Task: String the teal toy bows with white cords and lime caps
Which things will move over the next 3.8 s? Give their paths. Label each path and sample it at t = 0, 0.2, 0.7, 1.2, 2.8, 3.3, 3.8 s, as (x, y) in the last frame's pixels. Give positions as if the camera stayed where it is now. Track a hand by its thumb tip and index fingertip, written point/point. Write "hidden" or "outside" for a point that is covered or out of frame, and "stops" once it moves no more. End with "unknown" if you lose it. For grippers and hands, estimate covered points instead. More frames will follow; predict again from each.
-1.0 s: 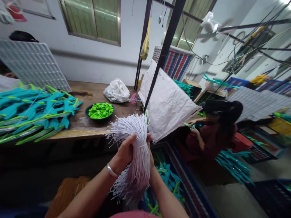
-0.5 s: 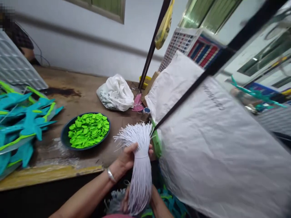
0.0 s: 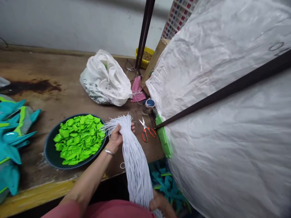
bundle of white cords: (134, 159) (133, 151) (129, 130) (129, 133) hidden hidden hidden
left hand: (122, 122)/(130, 121) (122, 115)/(128, 114) (123, 113)/(122, 113) (133, 130)/(125, 121) (61, 176)/(59, 174) unknown
right hand: (142, 192)/(137, 186) (144, 198)/(135, 179) (133, 153)/(136, 149) (131, 165)/(138, 151) unknown

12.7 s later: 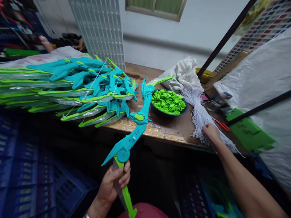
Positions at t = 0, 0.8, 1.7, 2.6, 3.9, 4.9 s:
teal and lime toy bow: (140, 119) (161, 128) (119, 127) (146, 204) (150, 188) (151, 190)
single white cord: hidden (162, 170) (210, 176) (217, 170) (196, 183) (194, 179)
left hand: (123, 168)/(125, 168) (142, 175)/(146, 168) (162, 186)/(165, 175) outside/(198, 206) (196, 191)/(195, 189) (198, 196)/(196, 198)
right hand: (204, 127)/(202, 129) (155, 169)/(146, 173) (217, 186)/(205, 182) (219, 173)/(206, 173) (200, 192)/(197, 184) (196, 187)/(197, 180)

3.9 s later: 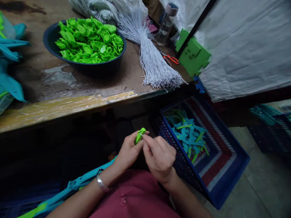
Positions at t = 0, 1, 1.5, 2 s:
teal and lime toy bow: (80, 182) (83, 183) (123, 155) (113, 160)
single white cord: (142, 136) (141, 132) (174, 125) (163, 124)
left hand: (147, 139)/(149, 136) (149, 142)/(149, 144) (86, 153)/(77, 137) outside/(28, 167)
right hand: (147, 141)/(143, 136) (144, 139)/(144, 131) (173, 128)/(172, 128) (158, 124)/(159, 125)

